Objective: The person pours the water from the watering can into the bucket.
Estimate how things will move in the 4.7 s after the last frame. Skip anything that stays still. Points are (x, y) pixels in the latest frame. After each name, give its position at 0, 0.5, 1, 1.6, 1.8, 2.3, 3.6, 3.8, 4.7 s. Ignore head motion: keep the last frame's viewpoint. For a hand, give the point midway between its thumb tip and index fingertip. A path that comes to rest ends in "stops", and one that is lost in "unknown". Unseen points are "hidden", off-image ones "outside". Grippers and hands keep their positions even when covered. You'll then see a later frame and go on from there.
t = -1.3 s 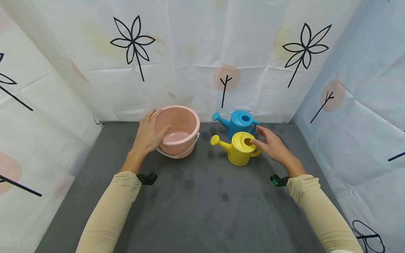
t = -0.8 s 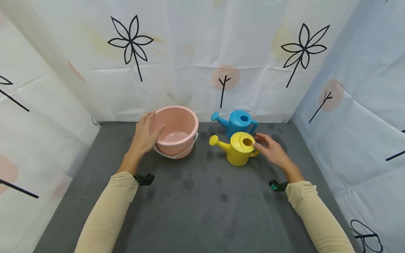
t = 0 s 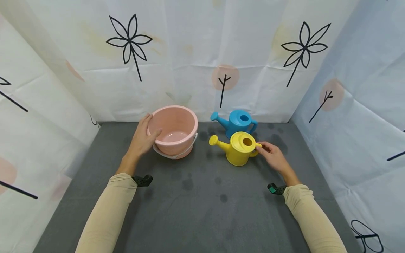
yellow watering can: (239, 149) (238, 149) (238, 148) (238, 148) (238, 148) (237, 139) (217, 129) (216, 129) (215, 126)
right hand: (255, 146) (255, 147) (253, 143) (253, 139) (254, 138) (255, 129) (232, 119) (231, 117) (225, 113)

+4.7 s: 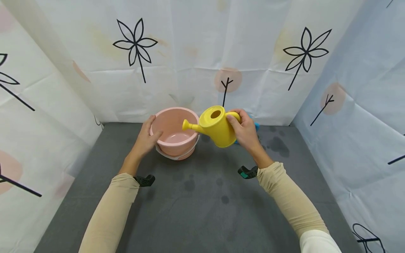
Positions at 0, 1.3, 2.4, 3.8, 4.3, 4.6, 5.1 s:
right hand: (228, 115) (224, 111) (222, 110) (220, 109) (218, 108) stops

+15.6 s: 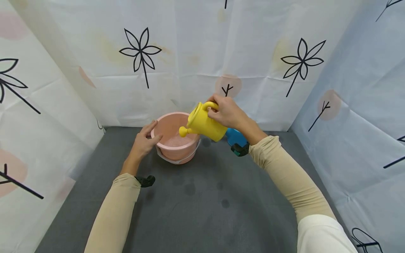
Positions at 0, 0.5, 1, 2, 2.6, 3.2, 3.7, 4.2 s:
right hand: (207, 107) (207, 107) (209, 107) (208, 104) (207, 102) (204, 102) (200, 103) (200, 101)

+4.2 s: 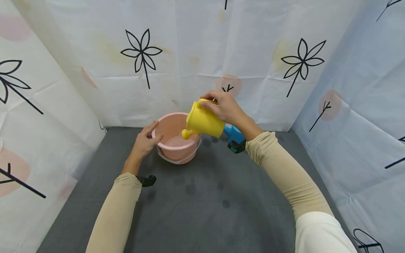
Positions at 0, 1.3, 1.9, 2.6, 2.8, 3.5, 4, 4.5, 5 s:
yellow watering can: (205, 119) (204, 119) (204, 119) (204, 119) (204, 119) (200, 119) (200, 117) (199, 115) (197, 114)
right hand: (200, 102) (198, 102) (197, 102) (198, 101) (197, 101) (192, 102) (191, 99) (189, 97) (188, 96)

